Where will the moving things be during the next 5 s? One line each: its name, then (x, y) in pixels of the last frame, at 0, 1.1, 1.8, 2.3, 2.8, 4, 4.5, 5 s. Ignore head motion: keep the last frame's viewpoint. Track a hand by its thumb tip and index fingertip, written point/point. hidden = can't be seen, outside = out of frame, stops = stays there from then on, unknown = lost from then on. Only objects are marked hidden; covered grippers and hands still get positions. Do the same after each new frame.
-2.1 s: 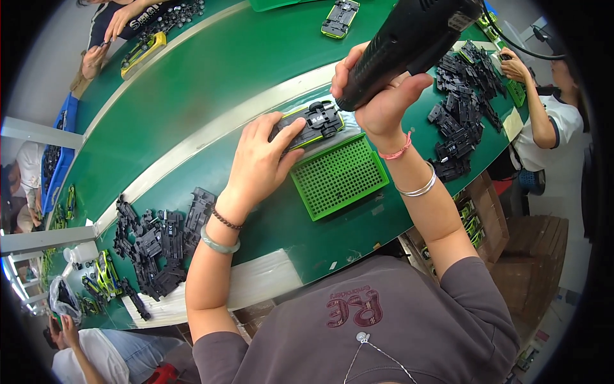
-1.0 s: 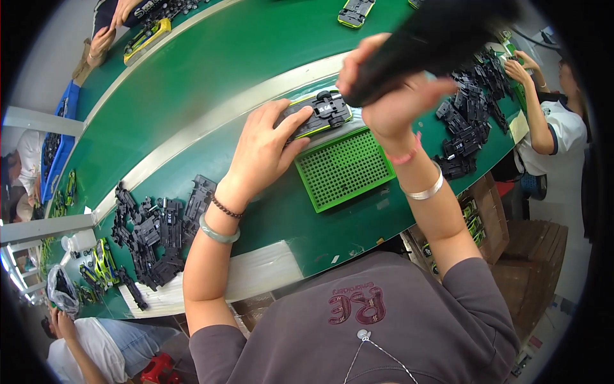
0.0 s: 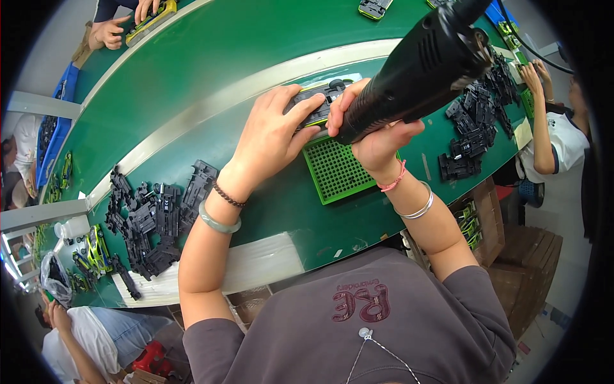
black electric screwdriver: (411, 77) (312, 19) (386, 10) (352, 10) (323, 13) outside (490, 131) (495, 140)
lime green and black toy car: hidden (298, 116) (304, 118) (304, 118) (298, 118) (308, 117) (290, 87) (136, 115)
right hand: (439, 134)/(344, 103) (362, 69)/(258, 71) (461, 89)/(278, 52) unknown

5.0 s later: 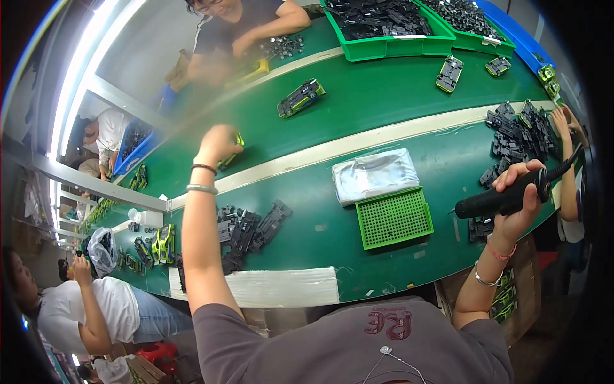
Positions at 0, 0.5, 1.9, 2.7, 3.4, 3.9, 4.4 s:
black electric screwdriver: (504, 196) (501, 199) (485, 191) (490, 188) (490, 198) (497, 198) (493, 179)
lime green and black toy car: (230, 152) (337, 117) (216, 302) hidden hidden hidden hidden
lime green and black toy car: (300, 98) (300, 98) (300, 98) (300, 98) (320, 89) (343, 108) (377, 173)
left hand: (240, 151)/(236, 134) (340, 96)/(337, 86) (206, 303)/(206, 305) (180, 314)/(183, 313) (313, 101)/(308, 84) (340, 126)/(334, 105) (365, 192)/(369, 167)
right hand: (533, 188)/(527, 160) (529, 196)/(525, 165) (530, 146)/(518, 140) (520, 174)/(515, 147) (488, 216)/(491, 169) (478, 216)/(487, 177) (475, 208)/(465, 176)

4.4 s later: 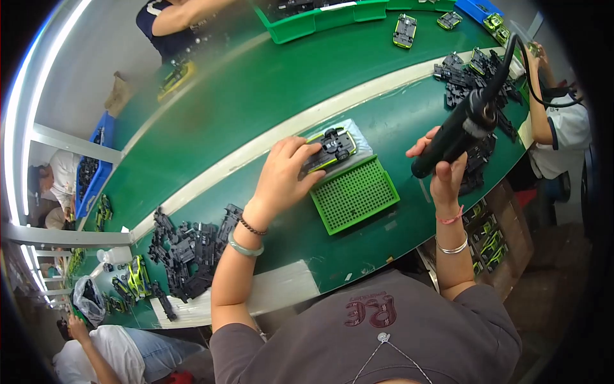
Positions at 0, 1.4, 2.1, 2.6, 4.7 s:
black electric screwdriver: (457, 132) (383, 131) (432, 89) (395, 69) (387, 129)
right hand: (444, 168)/(425, 135) (395, 182)/(340, 150) (484, 138)/(380, 89) (416, 107)/(355, 91) (399, 175)/(343, 149)

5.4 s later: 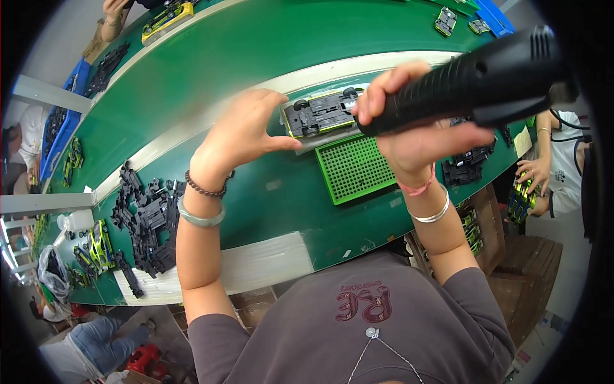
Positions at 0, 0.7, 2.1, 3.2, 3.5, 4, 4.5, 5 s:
black electric screwdriver: (460, 86) (325, 41) (427, 105) (417, 127) (419, 133) stops
lime green and black toy car: (324, 113) (325, 117) (311, 99) (257, 42) (326, 21) (251, 38) (272, 33) (414, 36)
left hand: (296, 140)/(287, 96) (297, 140)/(293, 108) (275, 116)/(270, 75) (277, 18)/(270, 9) (328, 19)/(331, 9) (203, 65)/(205, 51) (269, 39)/(264, 31) (402, 39)/(407, 30)
right hand: (499, 153)/(392, 79) (347, 77)/(284, 74) (428, 136)/(442, 127) (430, 157)/(442, 136) (399, 205)/(414, 204) (416, 201)/(425, 200) (406, 211)/(408, 211) (397, 210)/(402, 210)

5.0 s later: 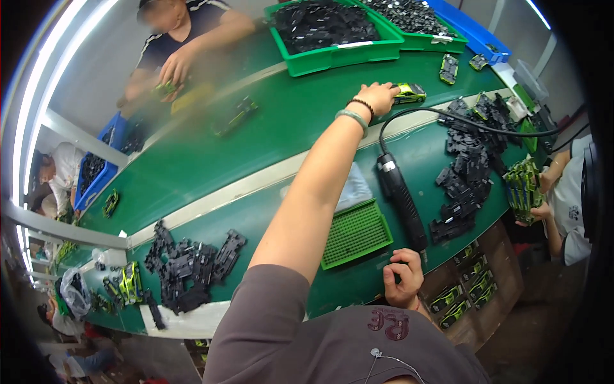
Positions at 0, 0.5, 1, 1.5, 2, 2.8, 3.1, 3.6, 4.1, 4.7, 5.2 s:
black electric screwdriver: (401, 202) (401, 202) (401, 202) (401, 202) (401, 202) (401, 202) (401, 202) (401, 202) (401, 202) (418, 169) (453, 223)
lime green and black toy car: (403, 94) (276, 123) (159, 175) (185, 163) (190, 163) (122, 314) (135, 314) stops
lime green and black toy car: (236, 116) (236, 116) (236, 116) (236, 116) (236, 116) (236, 116) (236, 116) (236, 116) (262, 100) (328, 190) (327, 190)
left hand: (392, 100)/(398, 88) (260, 118)/(263, 111) (161, 153)/(157, 150) (173, 148)/(172, 149) (183, 166)/(186, 147) (125, 303)/(127, 317) (130, 312)/(137, 325) (208, 144)/(201, 132) (262, 112)/(255, 99) (321, 209)/(323, 187) (322, 207)/(323, 186)
right hand: (385, 269)/(390, 269) (385, 269)/(389, 268) (393, 265)/(394, 266) (393, 263)/(393, 264) (391, 263)/(393, 264) (400, 254)/(398, 255) (394, 260)/(393, 261) (406, 254)/(411, 244) (408, 223)/(421, 196) (419, 203)/(432, 171) (443, 240)/(443, 191)

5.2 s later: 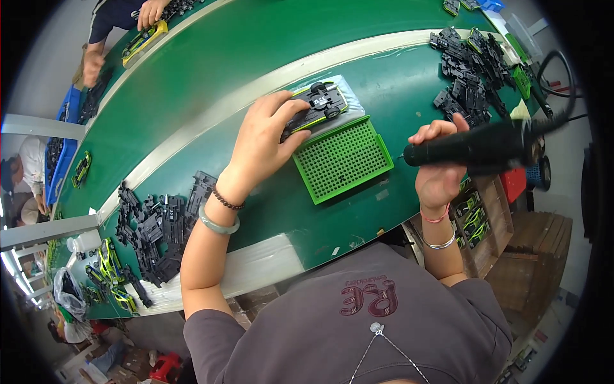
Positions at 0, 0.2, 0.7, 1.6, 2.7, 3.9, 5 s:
black electric screwdriver: (470, 149) (471, 157) (479, 134) (456, 117) (399, 20) (419, 87) (388, 46)
lime green and black toy car: (312, 108) (313, 107) (312, 107) (314, 107) (311, 107) (308, 107) (292, 115)
left hand: (304, 132)/(304, 106) (303, 133)/(305, 107) (303, 133)/(305, 107) (304, 132)/(306, 107) (299, 135)/(305, 108) (301, 133)/(306, 108) (270, 144)/(257, 111)
right hand: (458, 168)/(451, 113) (470, 195)/(429, 130) (497, 196)/(424, 113) (472, 165)/(403, 108) (437, 61)/(345, 41) (452, 146)/(352, 105) (467, 123)/(305, 64)

